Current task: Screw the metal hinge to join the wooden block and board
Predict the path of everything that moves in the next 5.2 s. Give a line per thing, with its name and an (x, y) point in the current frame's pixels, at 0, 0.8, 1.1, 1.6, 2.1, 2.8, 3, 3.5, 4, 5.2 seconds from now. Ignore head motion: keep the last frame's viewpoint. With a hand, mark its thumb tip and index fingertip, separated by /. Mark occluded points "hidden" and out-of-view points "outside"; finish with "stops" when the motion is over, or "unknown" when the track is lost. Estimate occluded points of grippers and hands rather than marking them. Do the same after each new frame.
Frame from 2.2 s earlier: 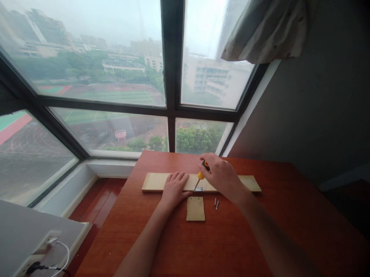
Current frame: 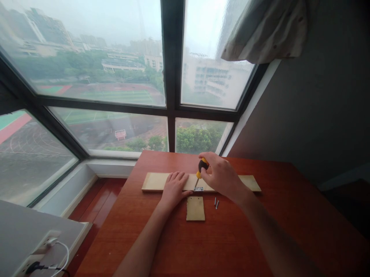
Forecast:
yellow and black screwdriver: (199, 174) (210, 174) (210, 173) (212, 172) (208, 173) stops
right hand: (205, 168)/(199, 159) (217, 167)/(212, 157) (218, 165)/(214, 156) (219, 164)/(215, 154) (212, 165)/(210, 158) (213, 167)/(208, 160) (210, 167)/(209, 159) (209, 168)/(209, 160) (208, 165)/(212, 163) (210, 162)/(218, 162)

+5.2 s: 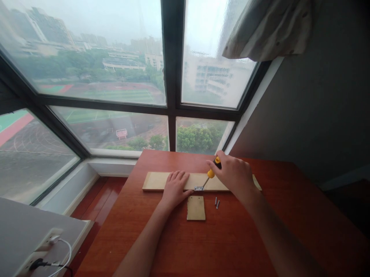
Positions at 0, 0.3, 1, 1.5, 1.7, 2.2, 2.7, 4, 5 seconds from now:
right hand: (211, 162)/(218, 162) (213, 167)/(215, 161) (210, 164)/(221, 164) (211, 165)/(219, 166) (213, 172)/(209, 159) (213, 171)/(209, 158) (216, 175)/(206, 157) (214, 173)/(208, 158) (210, 170)/(207, 158)

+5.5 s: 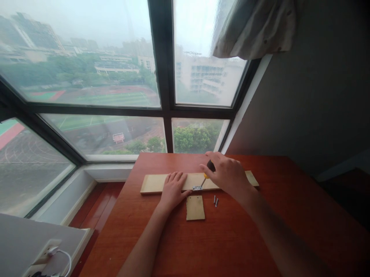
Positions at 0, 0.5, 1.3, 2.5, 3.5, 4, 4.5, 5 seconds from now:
yellow and black screwdriver: (206, 175) (206, 175) (204, 174) (232, 190) (240, 204) stops
silver screw: hidden hidden (201, 189) (201, 183) (209, 195) (213, 201) stops
left hand: (190, 192)/(189, 176) (190, 192)/(188, 176) (193, 192)/(192, 177) (200, 183)/(201, 183) (212, 201)/(214, 203) (197, 188)/(198, 189) (193, 187)/(193, 190) (193, 187)/(192, 189)
right hand: (205, 165)/(206, 156) (204, 165)/(206, 157) (208, 169)/(204, 159) (243, 179)/(245, 178) (248, 189)/(245, 186) stops

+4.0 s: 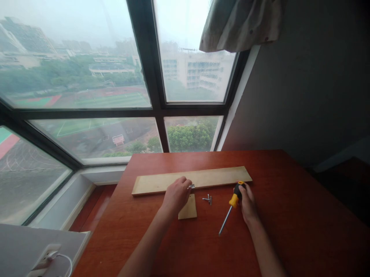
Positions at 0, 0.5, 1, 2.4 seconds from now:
small metal hinge: (191, 187) (190, 189) (190, 190) (197, 196)

